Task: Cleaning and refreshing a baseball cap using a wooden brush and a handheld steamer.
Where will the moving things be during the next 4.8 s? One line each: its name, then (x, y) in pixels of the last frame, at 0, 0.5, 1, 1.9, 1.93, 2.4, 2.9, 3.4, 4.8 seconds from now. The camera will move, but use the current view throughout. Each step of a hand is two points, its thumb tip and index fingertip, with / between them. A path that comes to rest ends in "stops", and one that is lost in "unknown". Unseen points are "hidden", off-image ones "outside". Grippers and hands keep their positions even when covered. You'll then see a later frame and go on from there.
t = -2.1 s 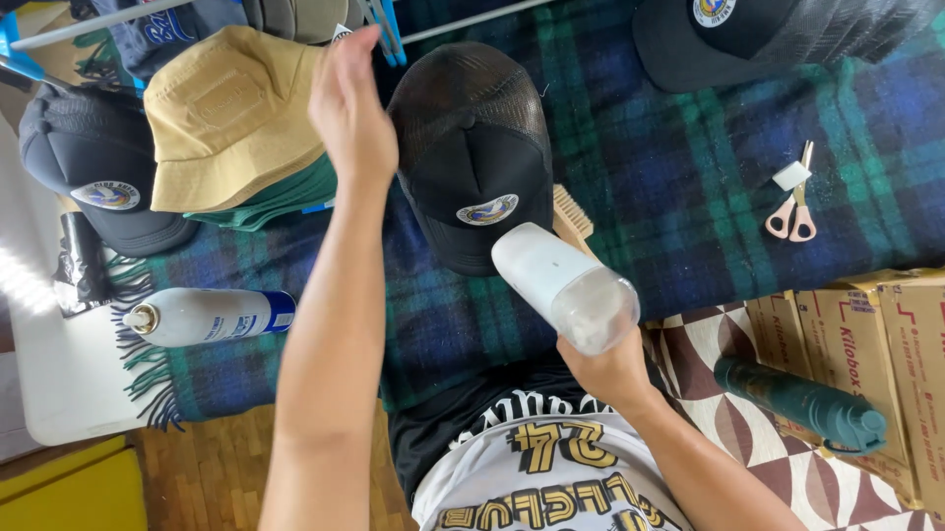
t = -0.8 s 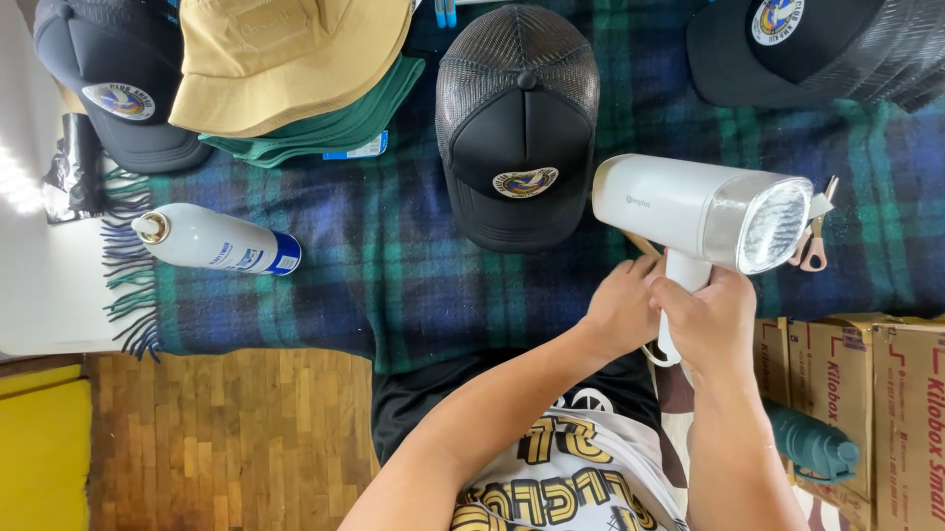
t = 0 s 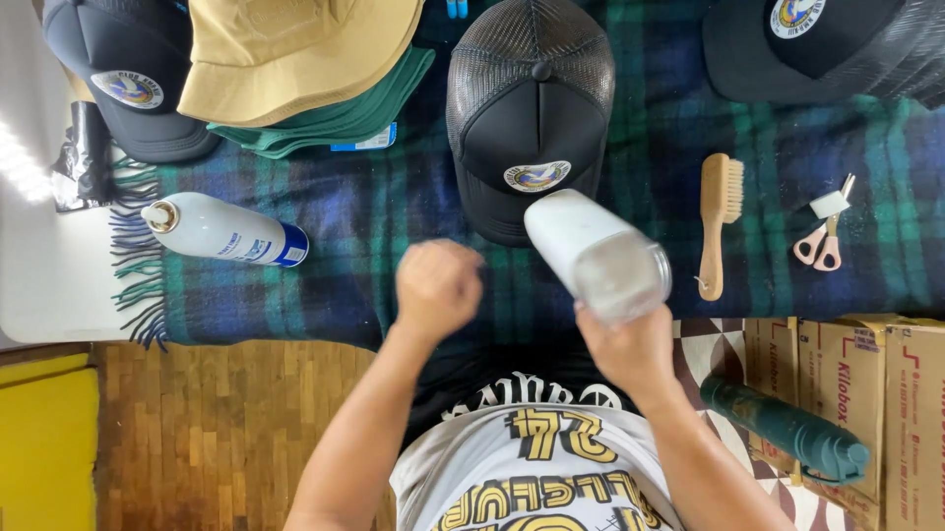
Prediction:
white handheld steamer: (595, 255) (446, 243) (494, 276) (606, 265) (614, 259) (656, 214) (681, 172) (510, 110) (452, 256)
left hand: (468, 269)/(482, 264) (390, 216)/(380, 197) (388, 215)/(379, 196) (444, 197)/(460, 194) (451, 204)/(465, 203) (471, 221)/(477, 224) (473, 220)/(477, 225) (474, 220)/(478, 224) (346, 230)/(402, 189)
right hand: (591, 305)/(611, 301) (472, 297)/(488, 257) (519, 330)/(531, 287) (601, 278)/(598, 314) (600, 277)/(599, 314) (619, 244)/(617, 242) (640, 204)/(622, 220) (509, 196)/(529, 184) (469, 308)/(488, 272)

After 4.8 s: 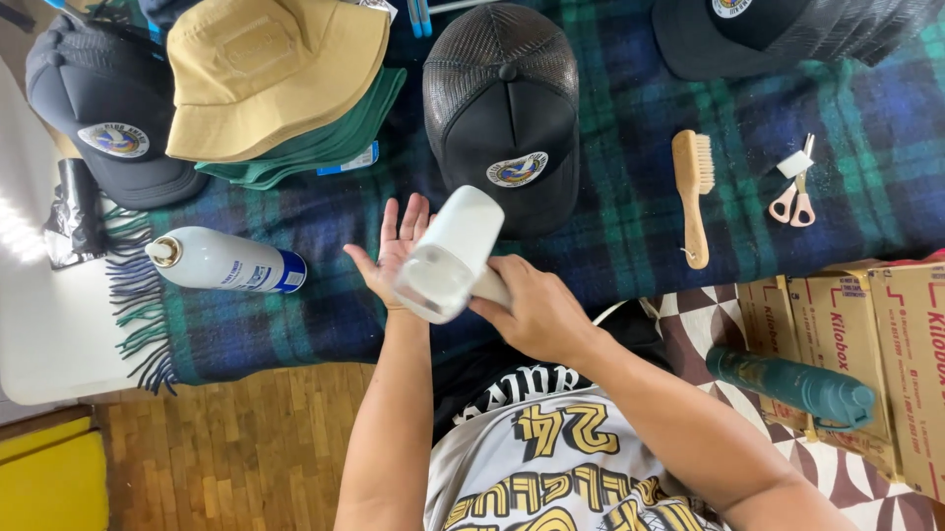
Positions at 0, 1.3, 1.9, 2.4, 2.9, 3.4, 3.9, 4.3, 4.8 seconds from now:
white handheld steamer: (450, 255) (656, 175) (625, 216) (449, 251) (631, 210) (638, 196) (646, 162) (651, 154) (665, 161)
left hand: (343, 247)/(392, 201) (470, 227)/(457, 199) (459, 225)/(458, 199) (378, 244)/(394, 201) (392, 240)/(402, 196) (490, 234)/(438, 191) stops
right hand: (474, 303)/(487, 267) (637, 225)/(628, 214) (599, 264)/(598, 297) (474, 303)/(484, 264) (615, 260)/(605, 259) (626, 243)/(609, 225) (630, 217)/(612, 199) (625, 211)/(611, 193) (640, 211)/(628, 196)

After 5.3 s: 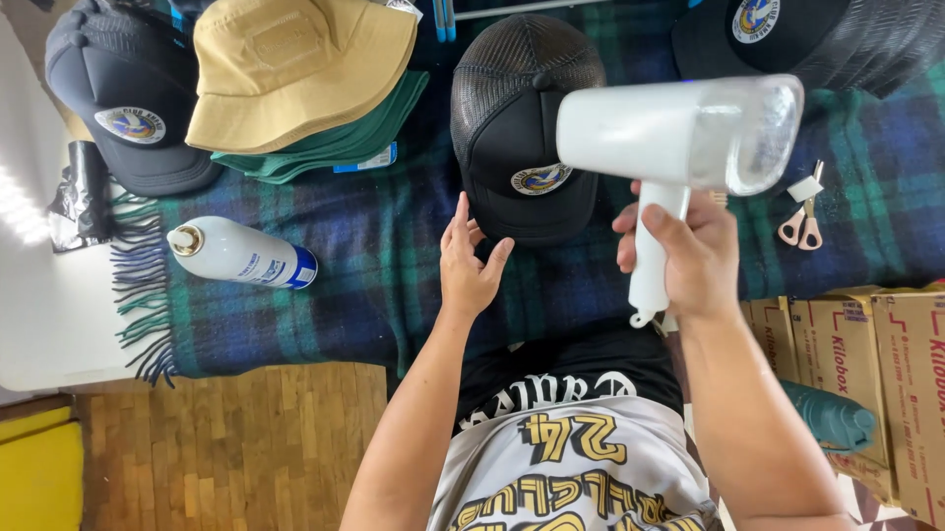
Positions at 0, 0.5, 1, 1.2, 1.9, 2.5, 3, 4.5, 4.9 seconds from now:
white handheld steamer: (675, 142) (432, 189) (468, 259) (444, 246) (466, 256) (661, 213) (666, 207) (687, 193) (660, 200)
left hand: (508, 241)/(458, 196) (449, 239)/(443, 206) (348, 260)/(390, 210) (348, 255)/(392, 207) (349, 253)/(394, 205) (506, 248)/(464, 202) (502, 243)/(466, 202) (491, 245)/(454, 202) (493, 247)/(454, 201)
right hand: (647, 208)/(635, 194) (473, 260)/(473, 212) (488, 312)/(498, 271) (473, 301)/(479, 259) (496, 309)/(501, 265) (670, 262)/(638, 267) (672, 252)/(646, 256) (688, 251)/(648, 222) (663, 256)/(629, 226)

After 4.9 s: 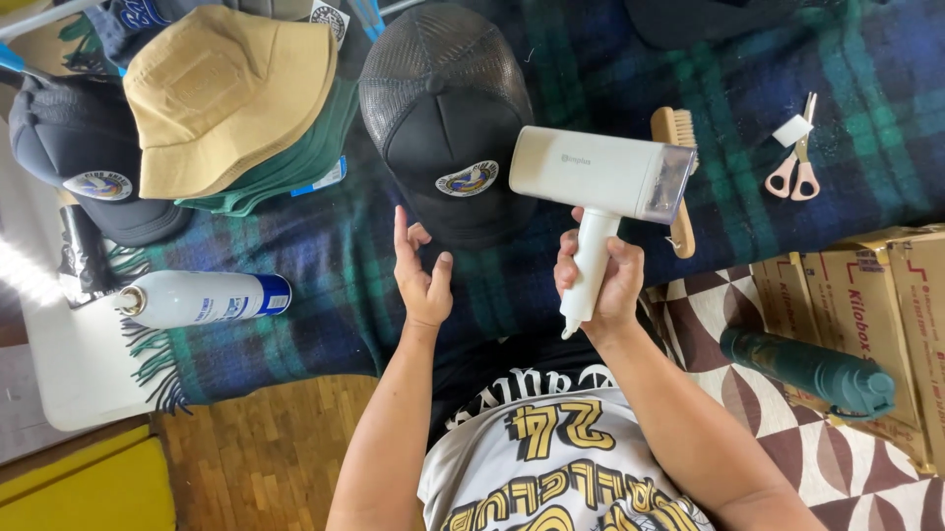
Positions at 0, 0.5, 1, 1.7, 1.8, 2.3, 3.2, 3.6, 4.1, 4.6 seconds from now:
white handheld steamer: (601, 181) (612, 176) (563, 122) (602, 151) (574, 130) (351, 251) (563, 237) (564, 257) (669, 202) (659, 158)
left hand: (443, 252)/(395, 213) (442, 252)/(396, 212) (440, 256)/(398, 211) (440, 255)/(398, 212) (441, 258)/(403, 213) (330, 275)/(339, 228) (412, 251)/(403, 217) (435, 253)/(415, 216) stops
right hand: (611, 242)/(575, 213) (623, 242)/(585, 210) (560, 209)/(533, 168) (619, 218)/(576, 186) (583, 208)/(545, 177) (386, 313)/(393, 259) (574, 295)/(574, 298) (578, 309)/(571, 303) (675, 258)/(643, 236) (623, 218)/(638, 192)

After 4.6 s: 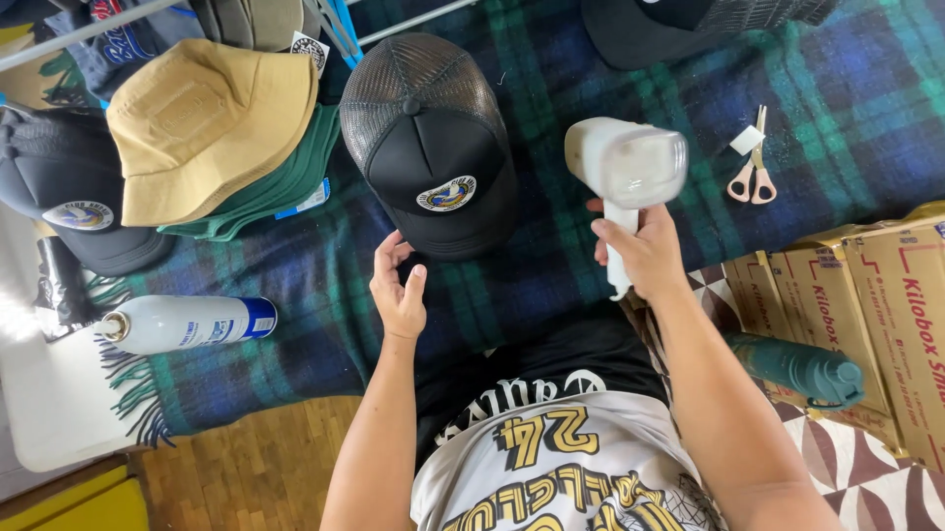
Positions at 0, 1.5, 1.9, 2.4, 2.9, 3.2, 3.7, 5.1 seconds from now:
black mesh cap with round patch: (430, 146) (410, 124) (446, 208) (490, 277) (480, 284) (476, 266) (460, 254) (434, 252)
left hand: (418, 266)/(400, 234) (395, 222)/(391, 211) (360, 278)/(269, 212) (435, 333)/(442, 325) (405, 284)/(424, 288) (291, 330)/(408, 280) (476, 326)/(474, 290) (392, 288)/(437, 263)
right hand: (595, 223)/(608, 198) (506, 218)/(517, 180) (526, 273)/(523, 222) (554, 272)/(549, 235) (512, 334)/(543, 218) (519, 299)/(559, 234) (472, 376)/(523, 244) (506, 329)/(495, 285)

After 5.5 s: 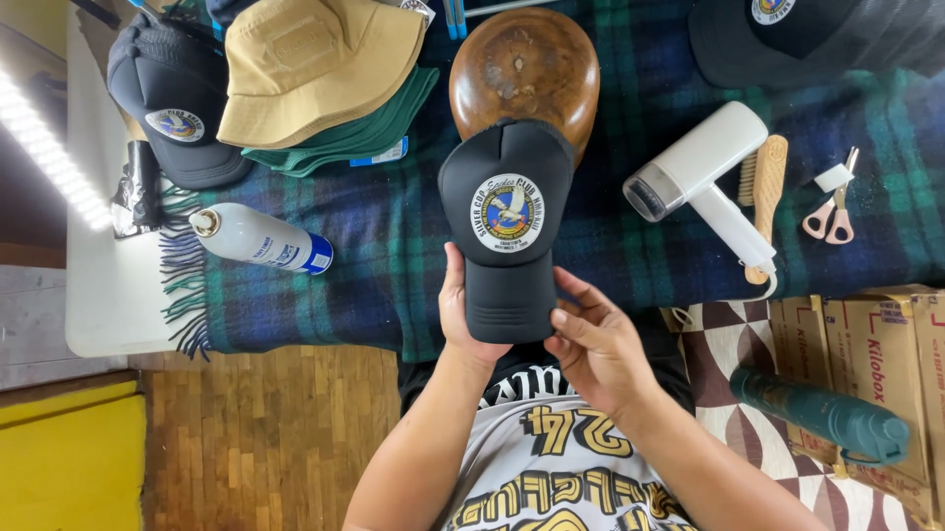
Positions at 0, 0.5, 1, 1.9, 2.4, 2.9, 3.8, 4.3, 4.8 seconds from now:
black mesh cap with round patch: (506, 229) (490, 222) (566, 233) (620, 184) (773, 36) outside (689, 17) (689, 17) hidden
left hand: (449, 249)/(496, 223) (435, 265)/(471, 233) (559, 303)/(576, 292) (509, 243)/(528, 227) (464, 224)/(444, 201) (468, 221)/(446, 198) (464, 224)/(440, 198) (203, 268)/(221, 267) (167, 167)/(189, 190)
right hand: (557, 318)/(557, 274) (574, 305)/(583, 264) (534, 355)/(547, 301) (633, 287)/(631, 250) (700, 120)/(725, 103) (716, 36)/(717, 45) (558, 218)/(567, 209) (555, 225)/(558, 219) (556, 224)/(558, 221)

